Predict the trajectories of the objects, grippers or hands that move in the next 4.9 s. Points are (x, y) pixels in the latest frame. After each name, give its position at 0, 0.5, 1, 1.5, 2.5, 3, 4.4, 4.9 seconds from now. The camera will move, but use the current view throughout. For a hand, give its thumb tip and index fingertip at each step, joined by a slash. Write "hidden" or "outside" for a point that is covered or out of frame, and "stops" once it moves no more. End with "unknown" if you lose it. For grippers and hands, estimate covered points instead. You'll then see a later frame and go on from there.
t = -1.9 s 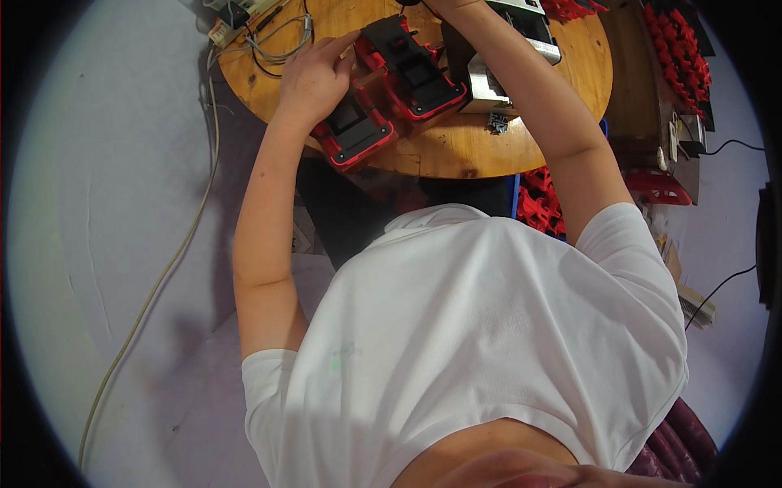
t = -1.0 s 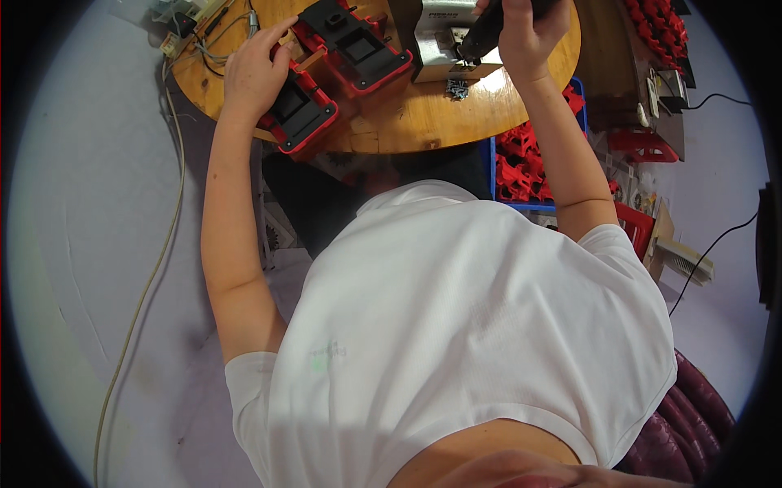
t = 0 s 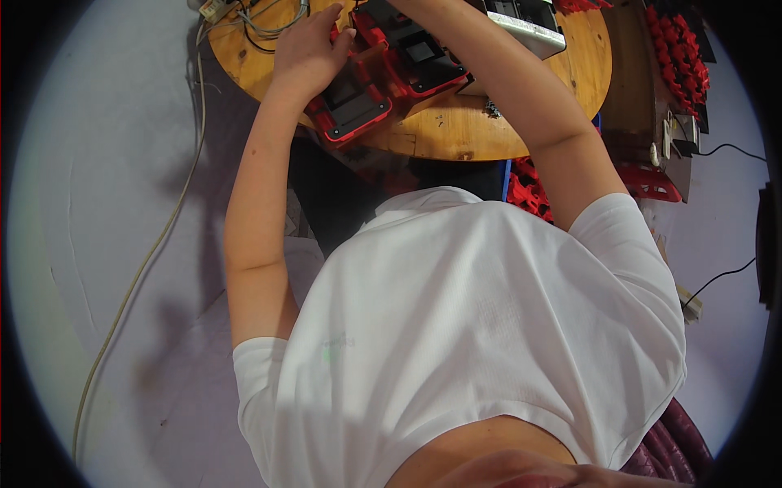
black electric screwdriver: hidden hidden (541, 59) (504, 43) (386, 13) (543, 61) (262, 33) (410, 7)
left hand: (344, 32)/(335, 5) (335, 26)/(326, 2) (343, 27)/(327, 6) (346, 45)/(312, 18) (347, 49)/(311, 27) (342, 45)/(304, 23) (358, 63)/(300, 40) (355, 25)/outside
right hand: outside outside (566, 14)/(579, 3) outside outside (568, 20)/(580, 8) outside unknown

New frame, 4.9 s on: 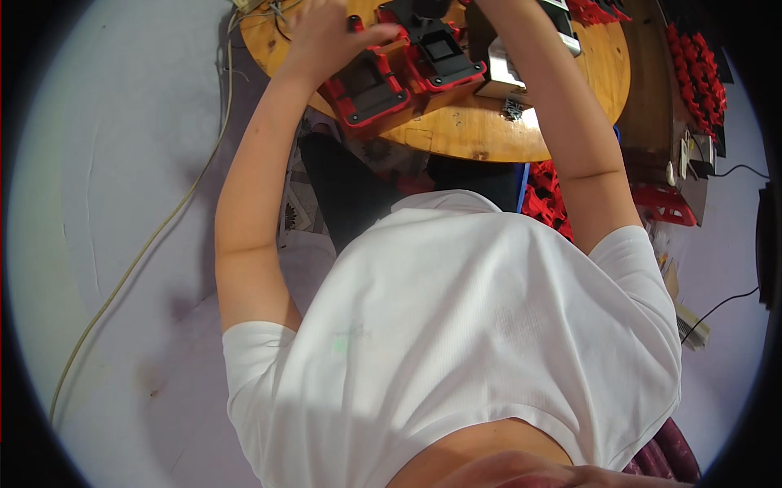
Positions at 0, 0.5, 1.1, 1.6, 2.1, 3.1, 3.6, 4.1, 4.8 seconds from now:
black electric screwdriver: (430, 6) (566, 56) (431, 50) (423, 54) (414, 58) (416, 57) (407, 55) (426, 76) (544, 24)
red and black plastic toy body: (435, 44) (439, 19) (342, 86) (656, 193) outside hidden hidden hidden hidden
left hand: (382, 25)/outside outside (351, 57)/(351, 62) (686, 162)/(660, 143) outside outside outside outside (372, 17)/outside

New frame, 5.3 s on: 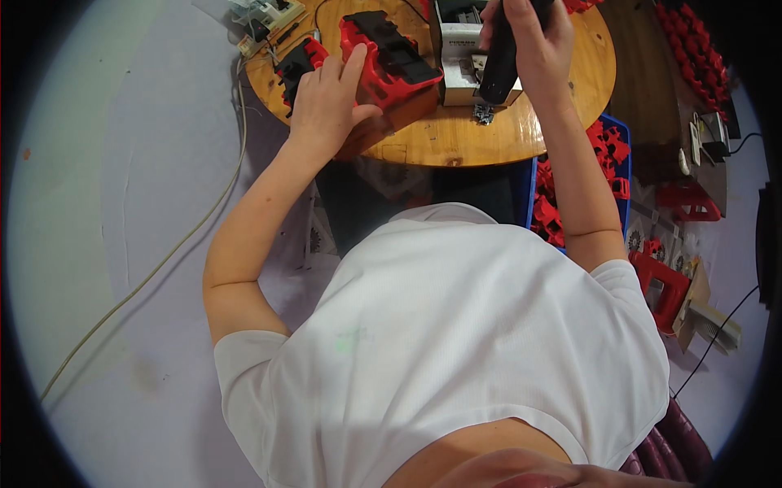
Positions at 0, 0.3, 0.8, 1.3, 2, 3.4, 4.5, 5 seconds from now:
black electric screwdriver: (511, 37) (515, 37) (512, 37) (515, 51) (501, 52) (421, 54) (482, 55) (484, 62)
red and black plastic toy body: (299, 71) (303, 81) (328, 104) stops
left hand: (373, 112)/(363, 46) (381, 123)/(374, 64) (397, 29)/(363, 7) (375, 36)/(362, 18) (353, 45)/(328, 12) (417, 73)/(384, 29) (352, 50)/(328, 47) (348, 52)/(327, 51)
right hand: outside outside outside (536, 21)/(537, 2) (510, 10)/outside (407, 1)/outside outside (491, 11)/outside

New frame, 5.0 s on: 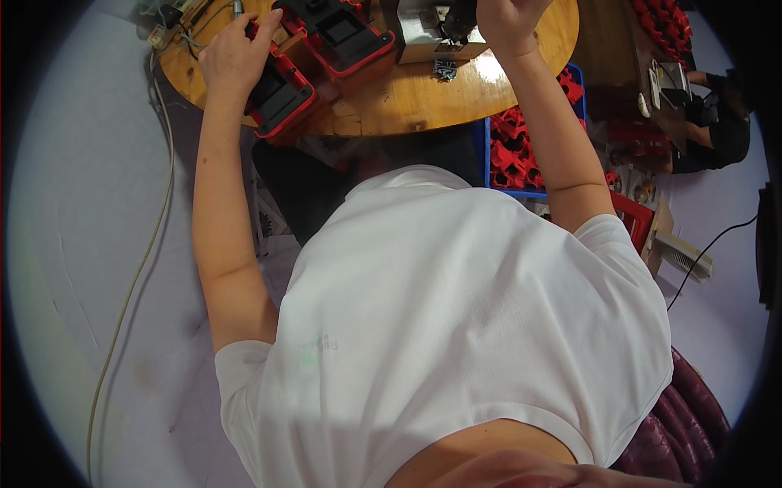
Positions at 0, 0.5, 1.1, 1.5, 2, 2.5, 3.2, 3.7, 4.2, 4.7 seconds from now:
black electric screwdriver: (462, 15) (463, 17) (354, 24) (332, 28) (447, 5) (463, 13) (478, 11) outside outside outside
left hand: (279, 15)/(252, 19) (273, 16)/(249, 19) (282, 13)/(254, 17) (280, 12)/(254, 17) (275, 15)/outside (265, 17)/(269, 1) (419, 53)/(418, 33) (415, 61)/(415, 42) (423, 59)/(421, 50) outside

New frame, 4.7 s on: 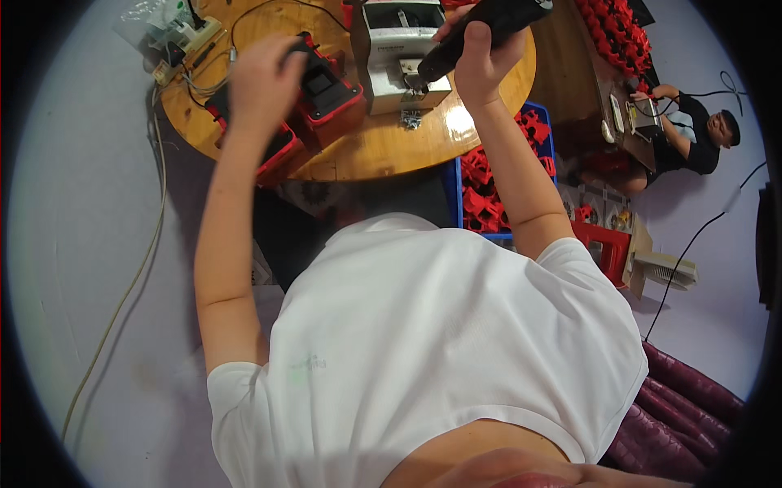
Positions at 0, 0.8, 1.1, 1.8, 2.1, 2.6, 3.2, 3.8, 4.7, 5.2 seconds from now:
black electric screwdriver: (479, 30) (474, 30) (464, 34) (277, 99) (266, 101) (247, 115) (432, 47) (424, 56) (227, 123) (353, 47)
left hand: (303, 54)/(295, 40) (260, 63)/(248, 64) (252, 78)/(236, 68) (263, 76)/(247, 74) (261, 74)/(249, 75) (260, 78)/(246, 69) (259, 81)/(240, 71) (259, 83)/(239, 72) (252, 75)/(239, 67) (259, 74)/(237, 68)
right hand: (474, 19)/(482, 1) (468, 22)/outside (454, 25)/(463, 3) (295, 15)/outside (271, 35)/outside (225, 90)/(233, 24) outside (438, 9)/outside (201, 176)/(206, 95) (369, 11)/outside

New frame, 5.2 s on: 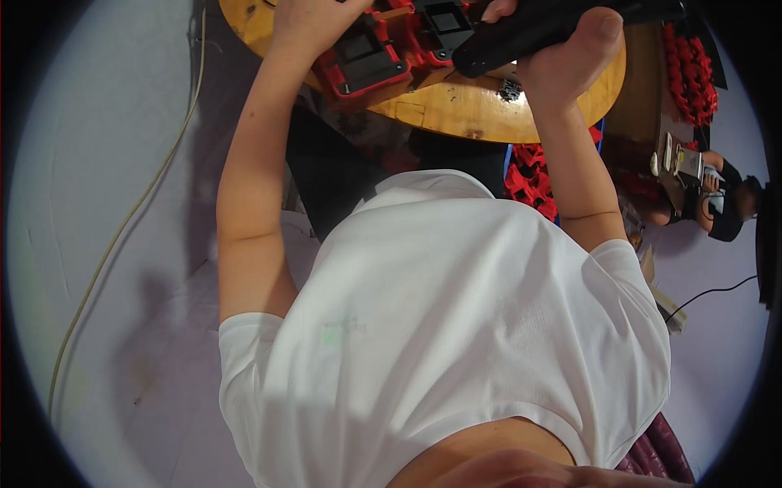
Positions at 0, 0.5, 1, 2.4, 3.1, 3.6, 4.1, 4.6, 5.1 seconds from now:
black electric screwdriver: (556, 24) (627, 76) (651, 95) (575, 59) (418, 24) (322, 5) (579, 54) (590, 64) (563, 1)
left hand: outside (344, 100)/(345, 83) (406, 21)/(399, 19) outside outside outside outside outside outside
right hand: (620, 22)/outside (674, 103)/(635, 40) (666, 91)/(651, 62) (612, 19)/(609, 5) outside (249, 49)/outside (626, 7)/(632, 1) (617, 41)/(644, 35) unknown

